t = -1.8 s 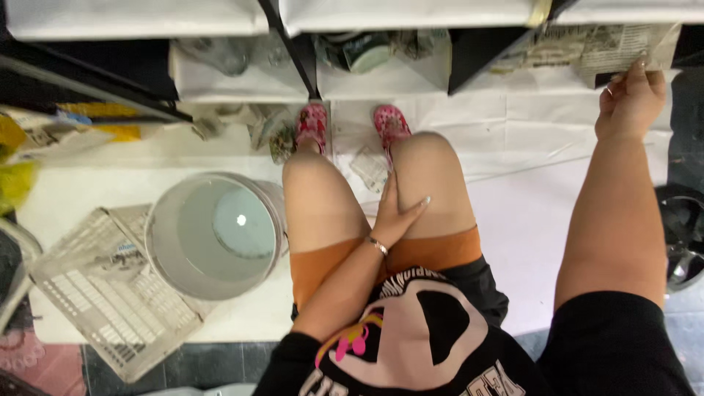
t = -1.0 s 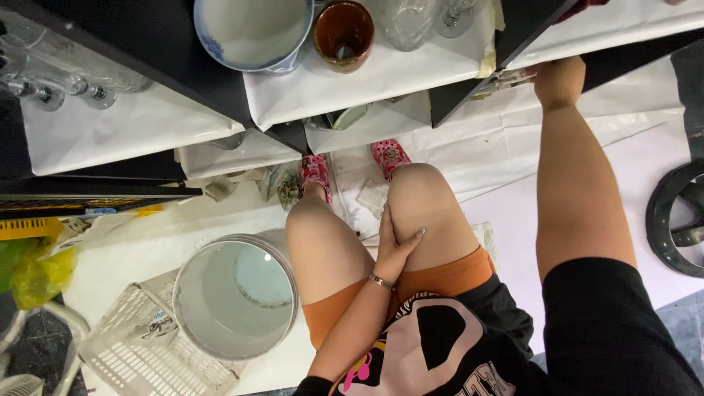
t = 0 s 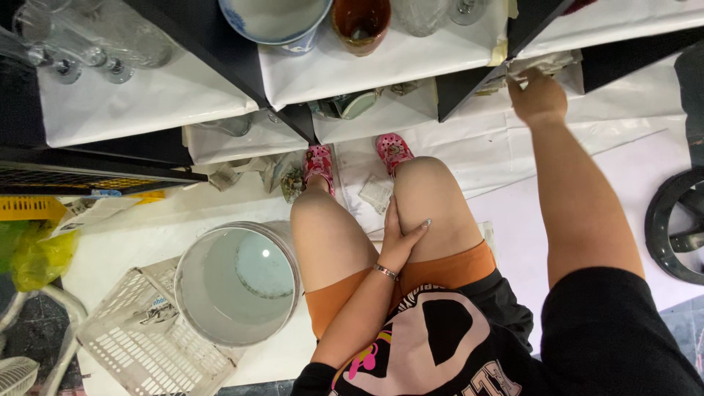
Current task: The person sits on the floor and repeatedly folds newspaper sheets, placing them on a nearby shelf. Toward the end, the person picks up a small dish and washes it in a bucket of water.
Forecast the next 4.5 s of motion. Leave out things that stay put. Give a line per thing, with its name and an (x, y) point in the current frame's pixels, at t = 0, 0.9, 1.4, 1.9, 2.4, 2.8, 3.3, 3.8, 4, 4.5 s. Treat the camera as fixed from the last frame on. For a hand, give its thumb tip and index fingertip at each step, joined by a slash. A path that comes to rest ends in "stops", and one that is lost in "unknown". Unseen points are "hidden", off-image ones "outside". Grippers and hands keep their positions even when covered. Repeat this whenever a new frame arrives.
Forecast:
folded newspaper sheet: (547, 64) (529, 64) stops
newspaper sheet with blue headlines: (403, 88) (403, 88) (406, 87) (409, 86) (412, 86) (391, 135) (358, 217) (356, 219) (357, 219) (377, 219)
left hand: (427, 224)/(395, 192) (430, 222)/(400, 192) (434, 219)/(398, 186) (433, 217)/(397, 182) (416, 214)/(397, 189) (370, 206)/(374, 190) (332, 211)/(350, 195) (327, 219)/(345, 200) (327, 219)/(347, 200) (349, 218)/(360, 207)
right hand: (512, 75)/(525, 70) (409, 104)/(413, 70) (405, 90)/(411, 73) (405, 101)/(409, 97) (412, 112)/(414, 107) (408, 159)/(410, 143) (384, 244)/(374, 234) (389, 224)/(394, 223) (389, 223)/(393, 220) (394, 213)/(398, 192)

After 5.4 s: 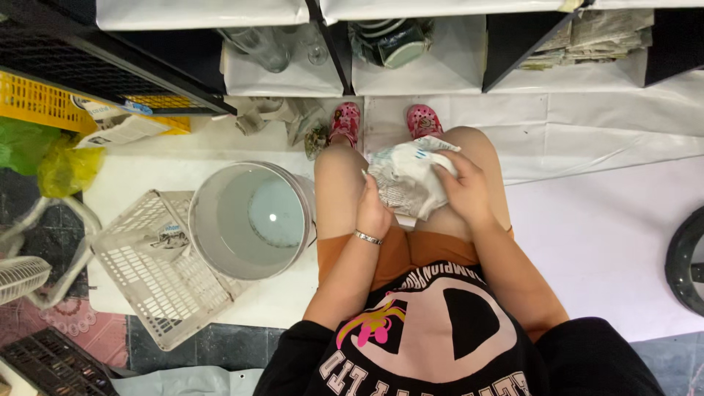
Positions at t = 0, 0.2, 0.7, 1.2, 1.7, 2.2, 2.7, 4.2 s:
newspaper sheet with blue headlines: (407, 178) (390, 165) (407, 165) (409, 167) (413, 168) (413, 171) (404, 192) (434, 196)
small white dish: (431, 176) (448, 152) (457, 65) (465, 43) (469, 36) (469, 36) (469, 36) hidden
left hand: (367, 175)/(386, 165) (358, 174)/(378, 160) (364, 173)/(385, 161) (366, 171)/(388, 161) (373, 170)/(394, 160) (377, 172)/(395, 160) (372, 173)/(391, 160) (391, 190)/(396, 187)
right hand: (439, 169)/(441, 156) (469, 145)/(468, 135) (473, 91)/(484, 84) (464, 71)/(471, 66) (456, 75)/(447, 72) (433, 88)/(432, 80) (406, 149)/(393, 137) (453, 238)/(469, 190)

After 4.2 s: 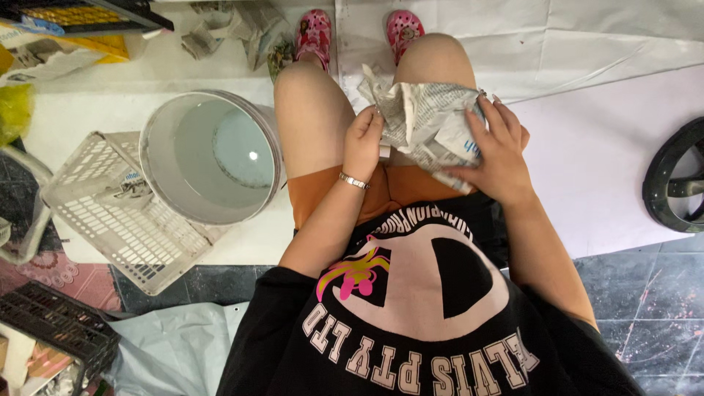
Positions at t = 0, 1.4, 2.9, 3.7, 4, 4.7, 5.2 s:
newspaper sheet with blue headlines: (427, 123) (440, 104) (437, 103) (437, 142) (436, 149) stops
left hand: (379, 119)/(385, 114) (412, 125)/(436, 104) (421, 139)/(443, 109) (382, 168)/(406, 164) (383, 196)/(394, 187) (383, 150)/(370, 126) (464, 175)/(472, 131)
right hand: (447, 170)/(466, 113) (494, 143)/(490, 144) (491, 162)/(467, 134) (480, 191)/(477, 183) (487, 189)/(485, 181) (492, 141)/(483, 147) (489, 141)/(486, 143)

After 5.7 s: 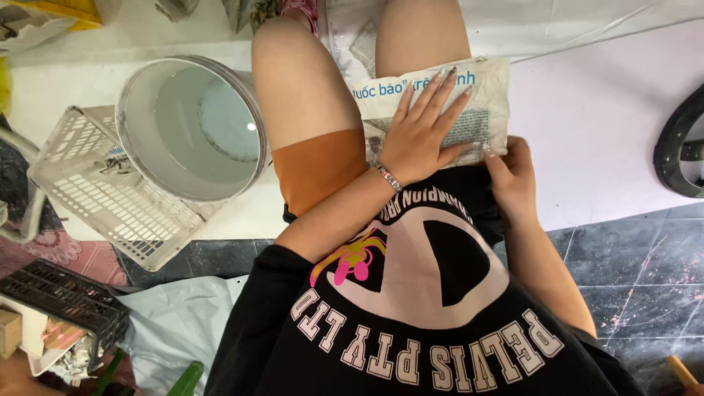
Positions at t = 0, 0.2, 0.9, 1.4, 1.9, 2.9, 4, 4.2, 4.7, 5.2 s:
newspaper sheet with blue headlines: (431, 114) (431, 114) (433, 115) (431, 112) (452, 119) (442, 124) (452, 104) (450, 107) (439, 108) (444, 101)
left hand: (470, 150)/(467, 92) (468, 148)/(467, 91) (466, 165)/(467, 96) (463, 162)/(462, 92) (461, 139)/(467, 97) (440, 165)/(470, 103) (413, 107)/(399, 118) (410, 94)/(398, 112) (406, 101)/(390, 97) (459, 133)/(461, 84)
right hand: (495, 149)/(501, 138) (482, 150)/(494, 135) (487, 156)/(487, 150) (490, 138)/(507, 108) (490, 162)/(529, 125) (491, 136)/(485, 98) (485, 113)/(484, 110) (483, 110)/(489, 101) (472, 101)/(493, 95) (479, 97)/(484, 76)

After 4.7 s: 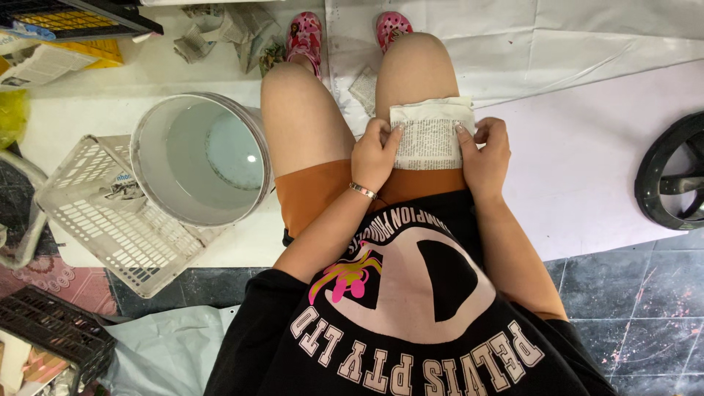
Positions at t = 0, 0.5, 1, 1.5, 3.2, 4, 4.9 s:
newspaper sheet with blue headlines: (430, 134) (435, 131) (447, 128) (448, 127) outside outside outside
left hand: (400, 128)/(386, 124) (448, 156)/(449, 113) (447, 160)/(437, 101) (448, 164)/(426, 91) (439, 162)/(408, 105) (447, 161)/(414, 104) (455, 154)/(419, 92)
right hand: (460, 128)/(478, 124) (466, 125)/(470, 107) (475, 130)/(477, 123) (472, 145)/(472, 140) outside outside outside

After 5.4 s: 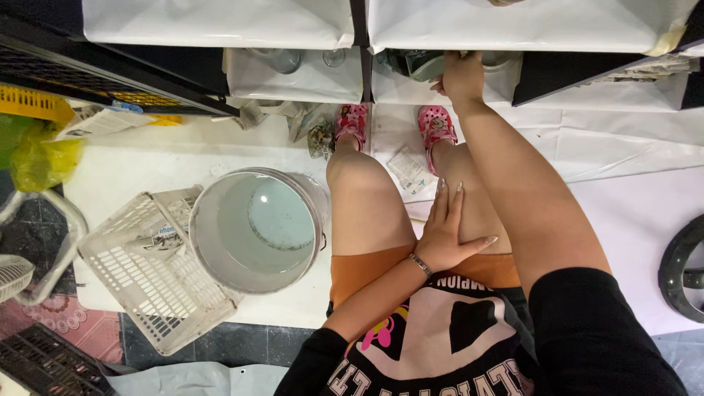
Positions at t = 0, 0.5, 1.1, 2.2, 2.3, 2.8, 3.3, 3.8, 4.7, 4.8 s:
small white dish: (493, 58) hidden hidden (516, 121) (515, 122) (530, 117) (523, 102) hidden hidden hidden
stack of small green and white dishes: (420, 65) (418, 76) hidden (490, 150) (489, 146) (506, 139) (494, 129) (443, 83) hidden hidden
crumpled newspaper with red masthead: hidden hidden hidden (399, 90) (398, 97) (403, 112) (415, 155) (414, 144) stops
left hand: (490, 244)/(457, 185) (490, 247)/(461, 187) (485, 240)/(464, 182) (399, 82)/(397, 83) (397, 80)/(404, 85) (390, 121)/(389, 111) (403, 193)/(397, 182) (405, 179)/(390, 163) (411, 179)/(401, 164) (409, 179)/(398, 164)
right hand: (450, 45)/(457, 50) (455, 23)/(457, 17) (463, 42)/(468, 34) (511, 127)/(498, 116) (510, 128)/(497, 118) (530, 118)/(507, 109) (518, 108)/(500, 97) (462, 55)/(467, 47) (422, 13)/outside (422, 15)/(437, 0)

